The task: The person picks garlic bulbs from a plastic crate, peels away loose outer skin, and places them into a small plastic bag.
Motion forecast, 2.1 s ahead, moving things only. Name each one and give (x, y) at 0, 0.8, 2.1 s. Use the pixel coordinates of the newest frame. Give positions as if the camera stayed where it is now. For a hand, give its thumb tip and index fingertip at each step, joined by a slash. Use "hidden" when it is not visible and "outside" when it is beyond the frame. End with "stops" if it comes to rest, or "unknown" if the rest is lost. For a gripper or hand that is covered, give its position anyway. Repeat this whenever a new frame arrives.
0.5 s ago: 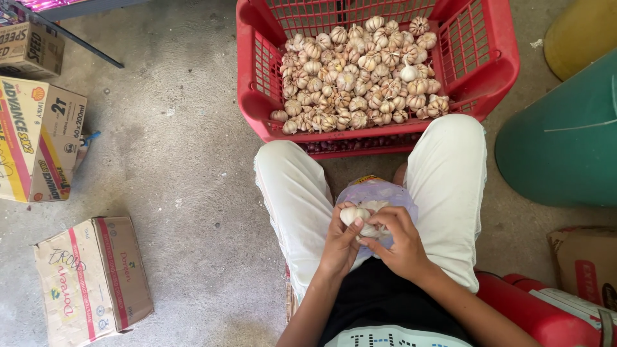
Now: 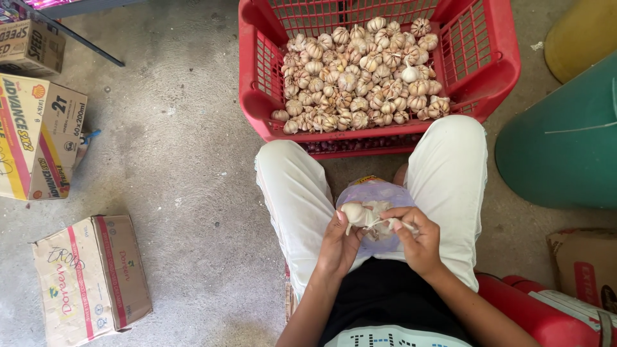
white garlic bulb: (355, 214) (362, 217) (359, 229)
left hand: (337, 211)/(357, 205) (361, 219)/(361, 203) (369, 238)/(364, 216)
right hand: (396, 223)/(399, 230) (374, 230)/(375, 204) (388, 214)/(382, 208)

